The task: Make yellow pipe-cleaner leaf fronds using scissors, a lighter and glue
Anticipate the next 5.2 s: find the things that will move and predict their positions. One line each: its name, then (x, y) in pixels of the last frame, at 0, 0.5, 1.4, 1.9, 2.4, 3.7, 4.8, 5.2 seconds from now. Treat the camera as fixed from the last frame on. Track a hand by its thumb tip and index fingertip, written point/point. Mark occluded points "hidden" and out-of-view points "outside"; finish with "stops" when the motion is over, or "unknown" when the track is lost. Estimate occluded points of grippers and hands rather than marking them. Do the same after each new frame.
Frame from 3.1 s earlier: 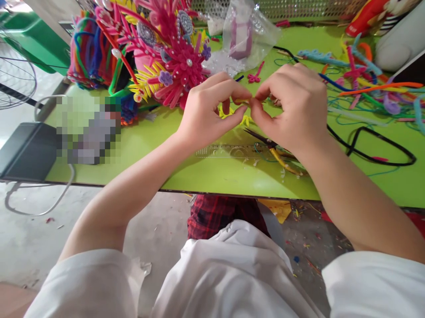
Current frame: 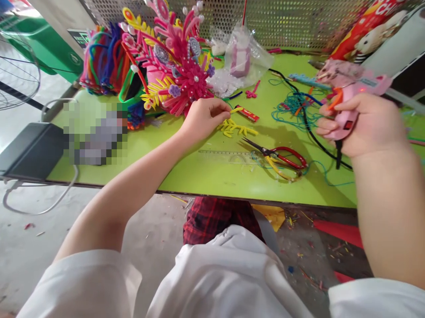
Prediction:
pink hot glue gun: (351, 91) (343, 101) (329, 119) (408, 98) (356, 92) (284, 140) (289, 121) (291, 113)
short yellow pipe-cleaner piece: (234, 110) (237, 109) (277, 115) (275, 107) (272, 111) (234, 122) (235, 115) (251, 117)
small pink pipe-cleaner flower: hidden hidden (285, 120) (273, 123) (268, 128) (197, 115) stops
left hand: (228, 117)/(230, 115) (230, 116)/(230, 116) (272, 128)/(268, 130) (275, 120)/(268, 123) (264, 124)/(261, 124) (225, 129)/(222, 138) (228, 123)/(228, 128) (247, 122)/(245, 127)

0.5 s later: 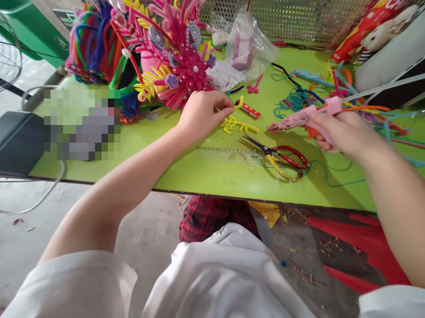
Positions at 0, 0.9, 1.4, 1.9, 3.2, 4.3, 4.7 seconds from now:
pink hot glue gun: (353, 97) (338, 117) outside (377, 86) (289, 138) (296, 118) (299, 110)
short yellow pipe-cleaner piece: (239, 103) (283, 111) (282, 102) (279, 107) (235, 118) (237, 110) (254, 113)
small pink pipe-cleaner flower: hidden (291, 117) (279, 120) (273, 125) (196, 109) stops
left hand: (231, 111)/(231, 111) (277, 125)/(272, 128) (281, 117)/(273, 120) (269, 120)/(266, 120) (226, 125)/(222, 134) (229, 118)/(228, 124) (250, 118)/(247, 123)

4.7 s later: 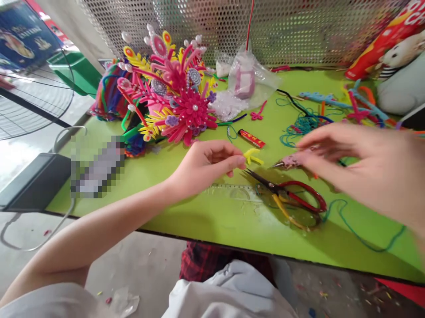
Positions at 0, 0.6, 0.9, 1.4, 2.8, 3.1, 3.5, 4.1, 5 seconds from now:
short yellow pipe-cleaner piece: (251, 155) (269, 143) (261, 148) (254, 142) (250, 153) (250, 154) (253, 160) (249, 164) (248, 171)
yellow pipe-cleaner leaf frond: (227, 150) (231, 151) (226, 147) (242, 145) (251, 152) (249, 154) (248, 158) (245, 163) (239, 171)
left hand: (246, 160)/(244, 164) (231, 155)/(235, 146) (230, 151)/(229, 147) (246, 154)/(245, 146) (247, 157)/(246, 164) (247, 160)/(244, 166) (244, 163)/(244, 170) (242, 167)/(241, 174) (240, 176)/(240, 180)
right hand: (284, 166)/(286, 152) (265, 153)/(275, 161) (257, 160)/(265, 169) (252, 155)/(261, 164) (251, 157)/(256, 158) (255, 155)/(254, 153) (261, 156)/(269, 130) (305, 129)/(293, 139) (256, 169)/(258, 175)

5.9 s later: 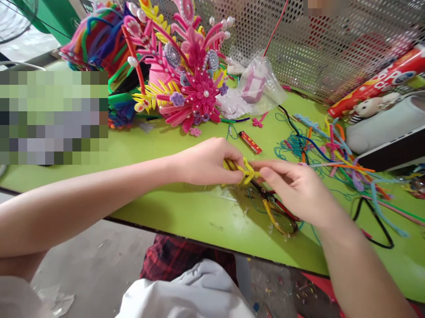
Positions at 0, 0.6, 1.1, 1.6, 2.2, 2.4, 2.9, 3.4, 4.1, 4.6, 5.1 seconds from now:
short yellow pipe-cleaner piece: (249, 172) (255, 167) hidden hidden (252, 186) (252, 185) (254, 164) (257, 162) hidden hidden (260, 156)
yellow pipe-cleaner leaf frond: (240, 169) (242, 164) (244, 174) (246, 178) (241, 181) (246, 182) (246, 162) (248, 161) (246, 169) (241, 165) (249, 171)
left hand: (239, 175)/(237, 181) (245, 169)/(252, 161) (245, 173)/(252, 169) (242, 173)/(252, 172) (241, 183)/(251, 181) (242, 179)/(248, 178) (244, 165)/(249, 163) (246, 163)/(247, 162) (261, 179)/(249, 179) (265, 154)/(253, 158) (264, 157)/(267, 160)
right hand: (258, 170)/(252, 162) (251, 176)/(254, 175) (250, 177)/(253, 180) (249, 182)/(255, 186) (248, 189)/(254, 194) (248, 188)/(253, 193) (295, 146)/(286, 159) (254, 169)/(260, 163) (258, 176)/(261, 173) (277, 164)/(291, 187) (258, 168)/(258, 170)

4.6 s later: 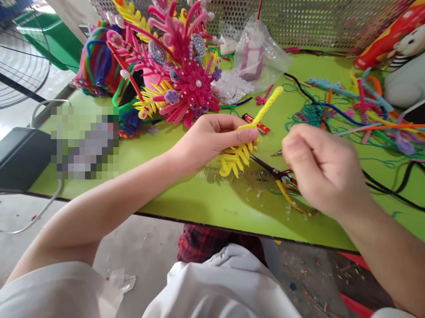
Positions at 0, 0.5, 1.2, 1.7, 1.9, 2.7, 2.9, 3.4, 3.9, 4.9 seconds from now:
pink hot glue gun: (313, 139) (313, 139) (313, 139) (313, 139) (313, 139) (313, 139) (313, 139) (313, 139) (313, 139) (328, 141)
short yellow pipe-cleaner piece: hidden (262, 135) (260, 148) (266, 140) (266, 141) hidden hidden hidden hidden hidden
yellow pipe-cleaner leaf frond: (242, 148) (252, 154) (254, 165) (259, 159) (268, 163) (278, 169) (292, 141) (282, 114) (237, 113) (234, 119)
short yellow pipe-cleaner piece: hidden hidden hidden hidden hidden hidden hidden hidden (236, 164) (242, 139)
left hand: (265, 131)/(255, 139) (265, 135)/(271, 139) (266, 143)/(256, 150) (261, 143)/(257, 141) (264, 143)/(256, 144) (258, 162)/(250, 169) (263, 144)/(245, 156) (257, 125)/(234, 140) (223, 121)/(216, 130) (234, 142)/(235, 138)
right hand: (279, 140)/(300, 162) (260, 148)/(263, 151) (263, 151)/(263, 161) (257, 152)/(259, 147) (258, 153)/(265, 150) (269, 152)/(267, 152) (350, 75)/(318, 101) (273, 129)/(274, 137) (277, 141)/(277, 139) (316, 158)/(325, 157)

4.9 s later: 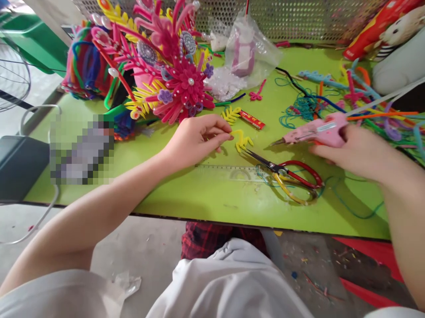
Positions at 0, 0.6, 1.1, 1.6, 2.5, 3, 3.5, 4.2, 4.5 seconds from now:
pink hot glue gun: (320, 132) (317, 136) (313, 141) (312, 143) (313, 140) (311, 136) (309, 131) stops
yellow pipe-cleaner leaf frond: (229, 116) (229, 116) (229, 116) (229, 116) (229, 116) (229, 116) (229, 116) (247, 112) (278, 150)
short yellow pipe-cleaner piece: (237, 134) (240, 135) (240, 130) (240, 132) (241, 132) (246, 137) (251, 145) (272, 129) (256, 155)
left hand: (230, 138)/(230, 134) (231, 134)/(229, 138) (235, 130)/(228, 137) (235, 132)/(229, 138) (235, 134)/(231, 139) (240, 135)/(235, 139) (248, 138)/(241, 151) (215, 126)/(217, 125) (237, 150)/(246, 149)

